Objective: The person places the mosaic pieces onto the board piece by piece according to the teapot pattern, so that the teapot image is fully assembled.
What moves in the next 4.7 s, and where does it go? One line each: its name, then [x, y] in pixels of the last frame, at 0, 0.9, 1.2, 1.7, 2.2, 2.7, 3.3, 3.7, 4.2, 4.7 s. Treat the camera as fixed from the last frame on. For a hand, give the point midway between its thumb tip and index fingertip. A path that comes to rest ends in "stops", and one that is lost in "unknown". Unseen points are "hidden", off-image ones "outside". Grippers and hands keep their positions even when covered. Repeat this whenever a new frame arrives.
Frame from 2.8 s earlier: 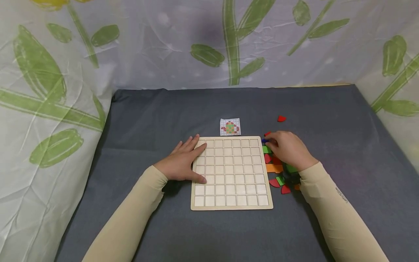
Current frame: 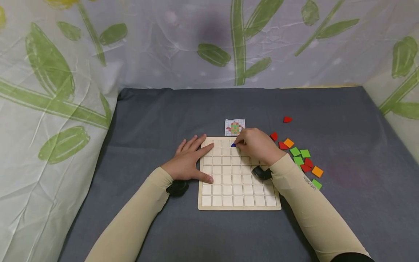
orange square tile: [289, 143] [289, 143] [289, 143] hidden hidden hidden [288, 142] [287, 142] [282, 141] [262, 144]
right hand: [230, 146] [232, 144] [238, 143] [255, 143] [271, 141] [278, 141] [280, 143] [280, 143] [276, 143] [254, 147]

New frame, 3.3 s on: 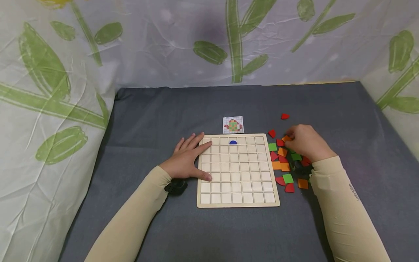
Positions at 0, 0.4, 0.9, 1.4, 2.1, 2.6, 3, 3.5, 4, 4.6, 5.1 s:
orange square tile: [286, 138] [285, 138] [280, 138] [260, 141] [236, 147] stops
right hand: [279, 140] [279, 139] [274, 140] [252, 144] [231, 149] [230, 151] [229, 151] [229, 151] [241, 142] [259, 134] [264, 133]

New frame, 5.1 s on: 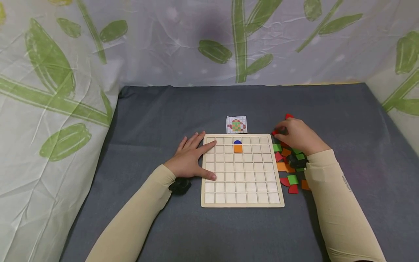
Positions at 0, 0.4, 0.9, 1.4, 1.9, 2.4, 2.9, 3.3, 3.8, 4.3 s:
red quarter-circle tile: [276, 132] [275, 132] [276, 134] [276, 134] [278, 134] [270, 136] [258, 141] [251, 146] [249, 148] [246, 149]
right hand: [268, 134] [268, 134] [269, 137] [269, 139] [271, 138] [262, 140] [251, 147] [245, 150] [243, 151] [240, 150]

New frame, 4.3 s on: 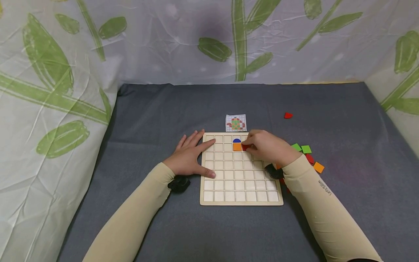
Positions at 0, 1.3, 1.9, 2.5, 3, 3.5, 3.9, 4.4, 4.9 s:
red quarter-circle tile: hidden hidden [282, 142] [282, 140] [280, 136] [253, 135] [237, 138] [226, 145] [227, 148]
right hand: [239, 148] [265, 134] [275, 141] [275, 143] [272, 138] [246, 138] [231, 140] [221, 146] [220, 148]

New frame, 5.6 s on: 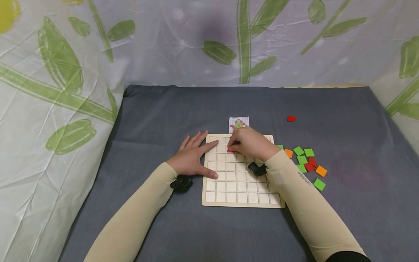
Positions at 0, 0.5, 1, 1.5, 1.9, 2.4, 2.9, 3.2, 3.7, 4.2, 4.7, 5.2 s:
green square tile: [280, 147] [280, 147] [280, 147] [280, 147] [279, 148] [279, 148] [269, 149] [253, 150] [236, 154] [231, 157] stops
right hand: [223, 150] [231, 141] [251, 139] [266, 147] [270, 150] [274, 148] [265, 148] [250, 150] [233, 154] [228, 157] stops

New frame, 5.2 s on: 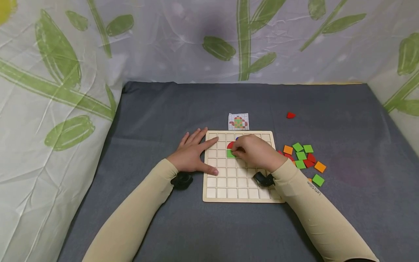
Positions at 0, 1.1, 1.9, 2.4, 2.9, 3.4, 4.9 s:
green square tile: [298, 147] [298, 147] [298, 147] [297, 147] [295, 146] [292, 142] [244, 150]
right hand: [228, 154] [248, 142] [284, 138] [291, 144] [288, 148] [287, 141] [241, 149]

